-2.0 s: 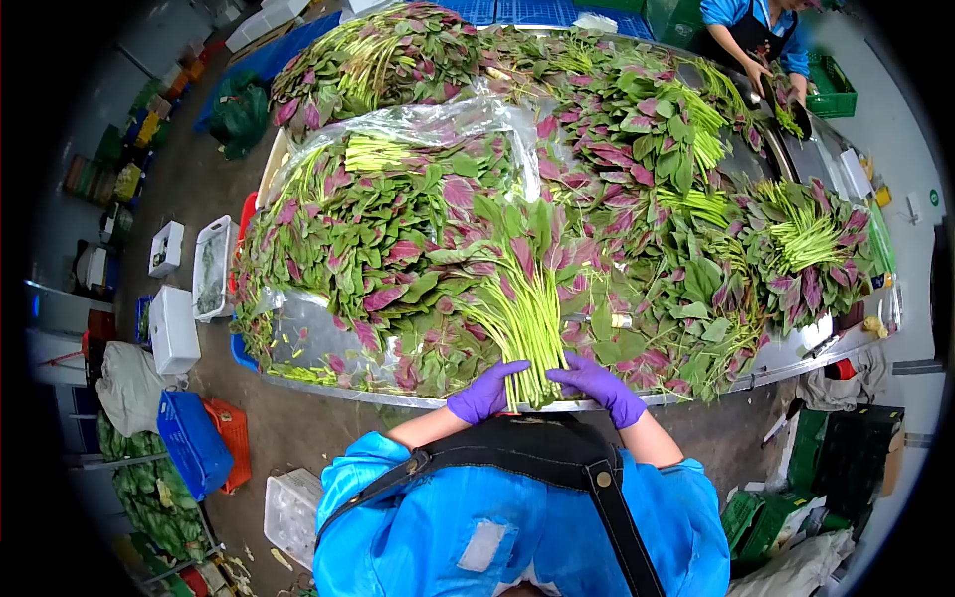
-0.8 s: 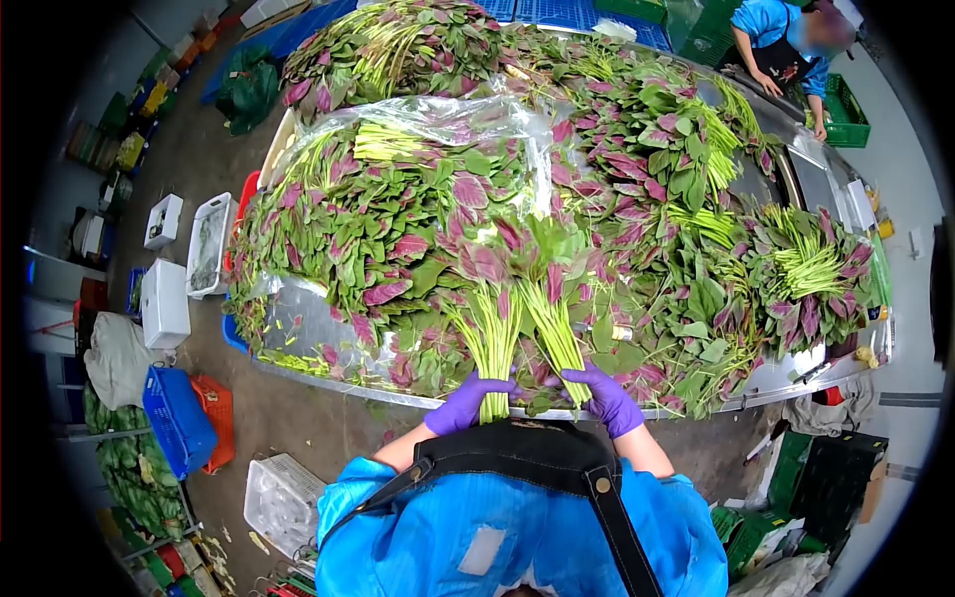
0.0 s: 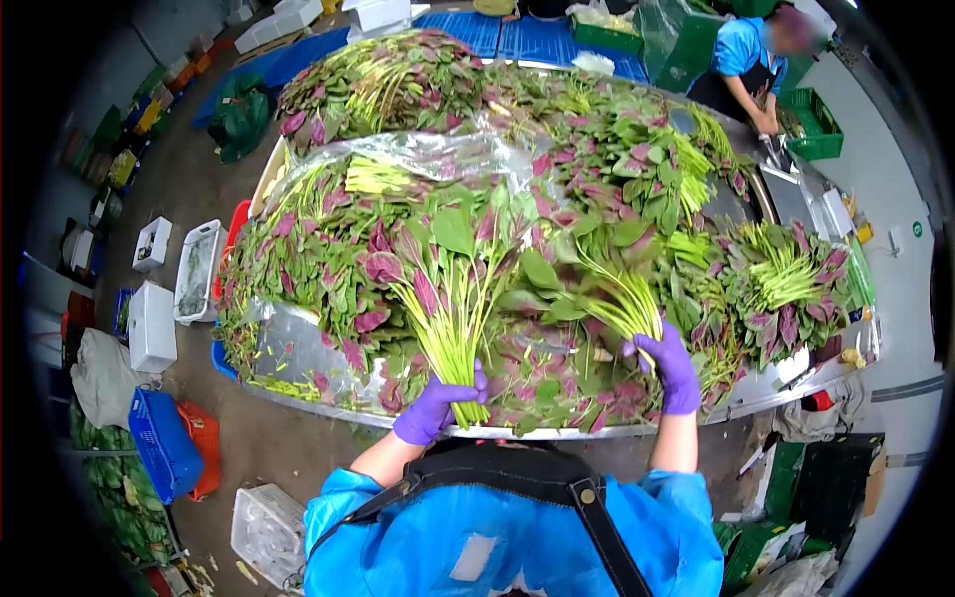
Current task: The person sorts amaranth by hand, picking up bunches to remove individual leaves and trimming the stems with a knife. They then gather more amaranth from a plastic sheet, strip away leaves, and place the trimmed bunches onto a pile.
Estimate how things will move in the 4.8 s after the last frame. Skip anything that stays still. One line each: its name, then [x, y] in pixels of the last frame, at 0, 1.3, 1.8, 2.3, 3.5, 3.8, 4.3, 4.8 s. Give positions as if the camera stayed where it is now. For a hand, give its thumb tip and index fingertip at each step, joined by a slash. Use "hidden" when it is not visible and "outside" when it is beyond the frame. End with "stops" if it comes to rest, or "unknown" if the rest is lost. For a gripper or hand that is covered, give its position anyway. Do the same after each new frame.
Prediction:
amaranth bunch: [451, 306] [513, 330] [506, 334] [509, 334] [398, 257] [504, 331] stops
left hand: [471, 394]/[477, 363] [500, 383]/[515, 375] [506, 393]/[513, 387] [502, 407]/[506, 396] [424, 310]/[426, 298] [499, 394]/[500, 382] [491, 390]/[514, 386] [505, 396]/[533, 379]
right hand: [639, 334]/[632, 326] [529, 380]/[518, 366] [512, 392]/[505, 370] [510, 401]/[504, 379] [627, 309]/[625, 296] [505, 400]/[500, 382] [531, 398]/[550, 375] [533, 376]/[531, 369]

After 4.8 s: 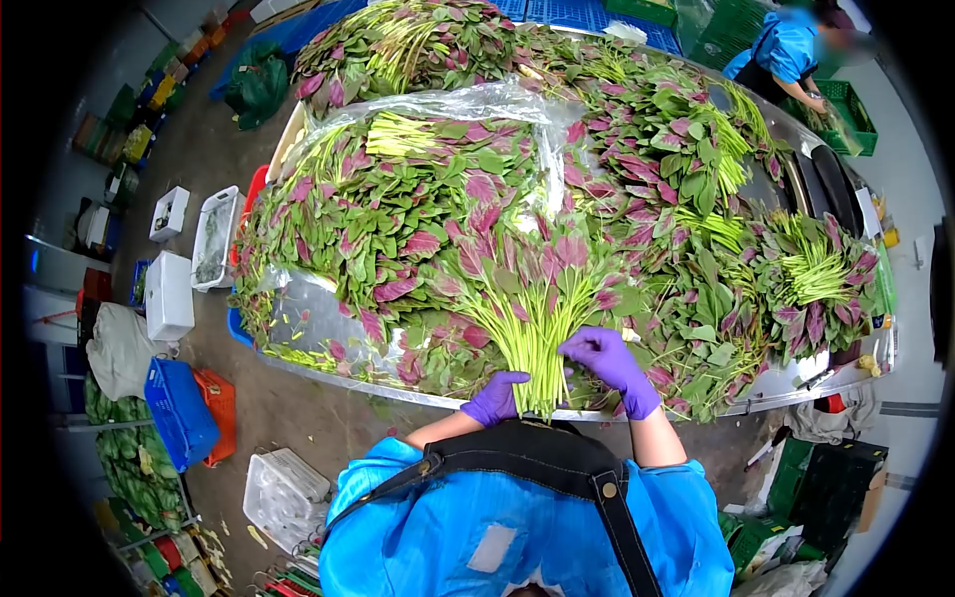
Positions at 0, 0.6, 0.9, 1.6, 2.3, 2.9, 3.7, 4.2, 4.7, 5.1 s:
amaranth bunch: [531, 313] [527, 311] [529, 313] [522, 305] [516, 308] [512, 304] [523, 305] [515, 309] [529, 309] [535, 306]
left hand: [530, 376]/[559, 359] [527, 376]/[557, 365] [528, 375]/[563, 361] [549, 375]/[561, 369] stops
right hand: [559, 357]/[558, 348] [583, 336]/[586, 344] [597, 347]/[608, 318] [546, 320]/[550, 303] [542, 328]/[546, 313] [535, 291]/[539, 288] [550, 302]/[546, 300] [506, 298]/[519, 281] [573, 359]/[568, 361] [571, 362]/[569, 348]

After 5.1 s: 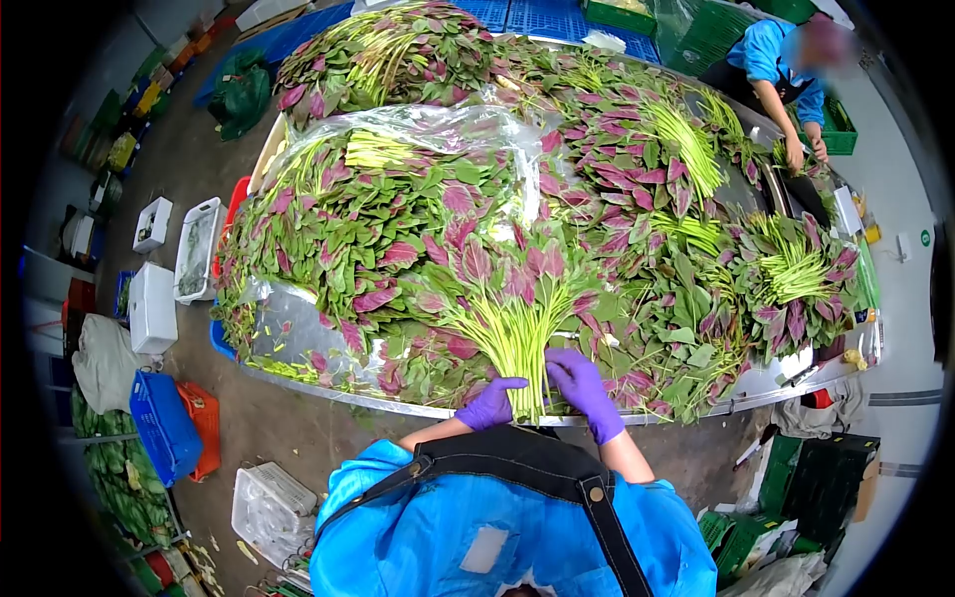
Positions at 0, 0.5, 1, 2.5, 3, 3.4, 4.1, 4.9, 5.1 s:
amaranth bunch: [512, 313] [505, 307] [499, 317] [499, 274] [537, 324] [533, 325] [508, 299] [511, 306] [511, 294]
left hand: [526, 384]/[542, 362] [531, 383]/[544, 366] [528, 374]/[545, 356] [510, 373]/[522, 338] [503, 388]/[489, 353] [521, 399]/[532, 382] [518, 385]/[523, 362] [522, 387]/[526, 363] [533, 388]/[533, 361]
right hand: [549, 368]/[547, 355] [535, 306]/[550, 283] [555, 330]/[558, 318] [616, 323]/[641, 287] [503, 353]/[490, 349] [511, 358]/[505, 354] [512, 332]/[526, 306] [578, 377]/[579, 351] [517, 333]/[530, 293]

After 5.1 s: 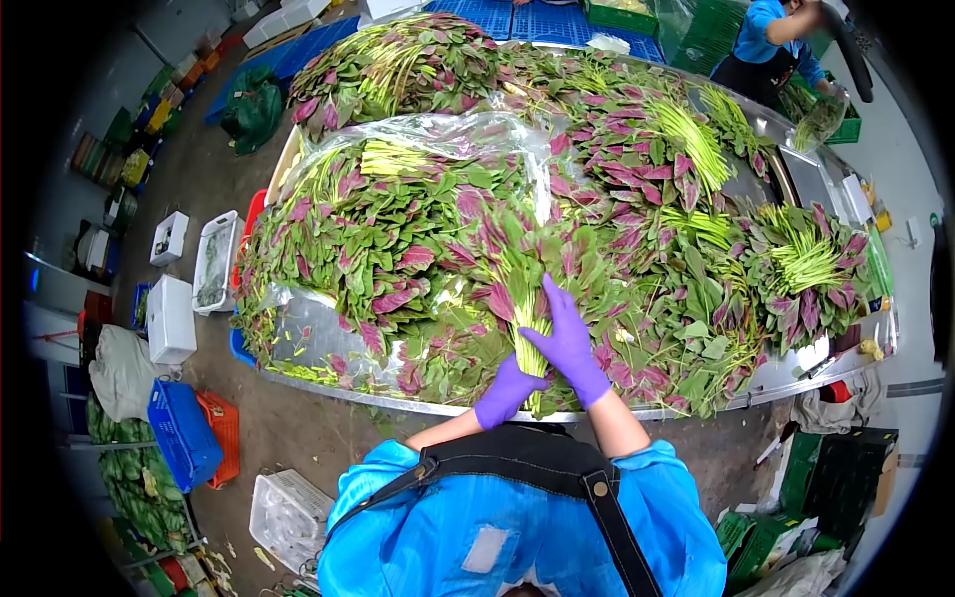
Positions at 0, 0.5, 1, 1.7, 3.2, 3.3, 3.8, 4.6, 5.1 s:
left hand: [549, 383]/[549, 356] [555, 381]/[546, 350] [550, 373]/[550, 355] [537, 379]/[544, 361] [529, 375]/[542, 366] [529, 376]/[541, 366] [535, 380]/[541, 357] stops
right hand: [532, 327]/[543, 289] [517, 320]/[528, 293] [503, 338]/[505, 328] [581, 381]/[585, 361] [546, 337]/[561, 314] [543, 337]/[555, 316] [573, 370]/[572, 356] [544, 296]/[558, 284] [545, 356]/[542, 352]

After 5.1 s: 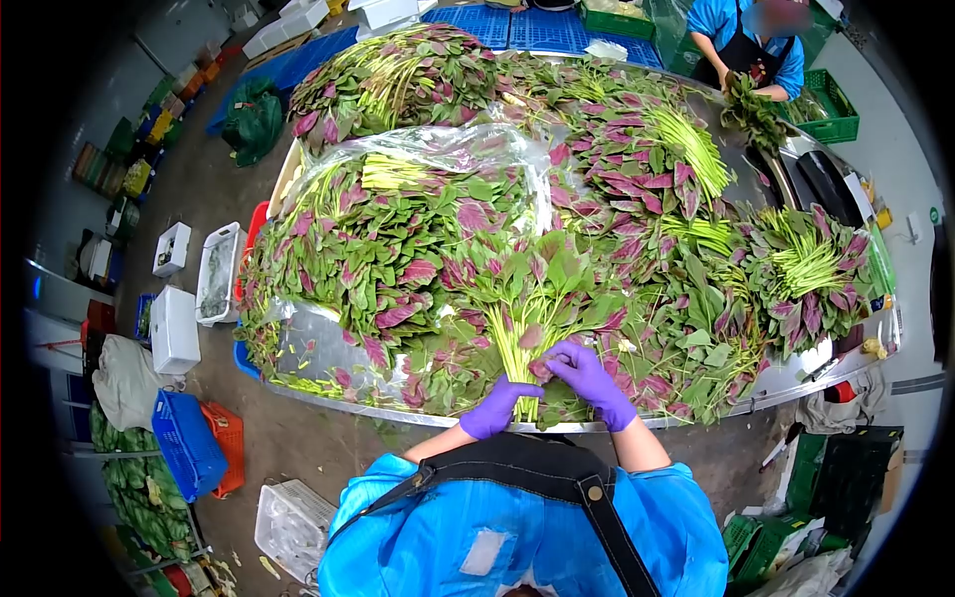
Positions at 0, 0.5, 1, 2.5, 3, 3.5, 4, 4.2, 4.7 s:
right hand: [547, 368]/[545, 364] [513, 331]/[521, 300] [537, 352]/[534, 346] [570, 372]/[556, 353] [538, 360]/[537, 354] [522, 321]/[527, 315] [573, 371]/[569, 374] [558, 370]/[554, 372] [535, 385]/[539, 382]

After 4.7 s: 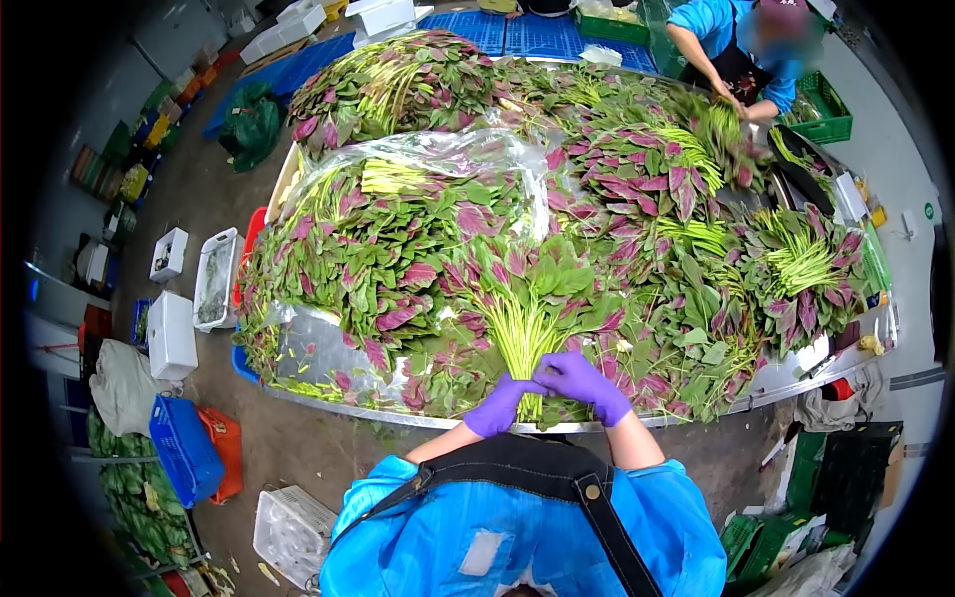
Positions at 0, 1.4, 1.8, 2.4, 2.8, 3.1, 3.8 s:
amaranth bunch: [525, 316] [647, 63] [650, 120] [659, 130] stops
amaranth bunch: [430, 187] [430, 187] [430, 187] [430, 187] [430, 187] [430, 187] [405, 182]
clear plastic sheet: [482, 151] [482, 151] [482, 151] [482, 151] [423, 142] [404, 127] [424, 127]
left hand: [542, 390]/[546, 374] [628, 304]/[620, 282] [591, 304]/[585, 295] [496, 330]/[494, 316] [357, 276]/[355, 259] [336, 247]/[334, 234] [363, 236]/[357, 225]
right hand: [536, 384]/[540, 382] [677, 118]/[683, 103] [685, 154]/[686, 135] [467, 226]/[452, 202] [432, 164]/[423, 154] [405, 129]/[409, 123] [376, 195]/[377, 148]

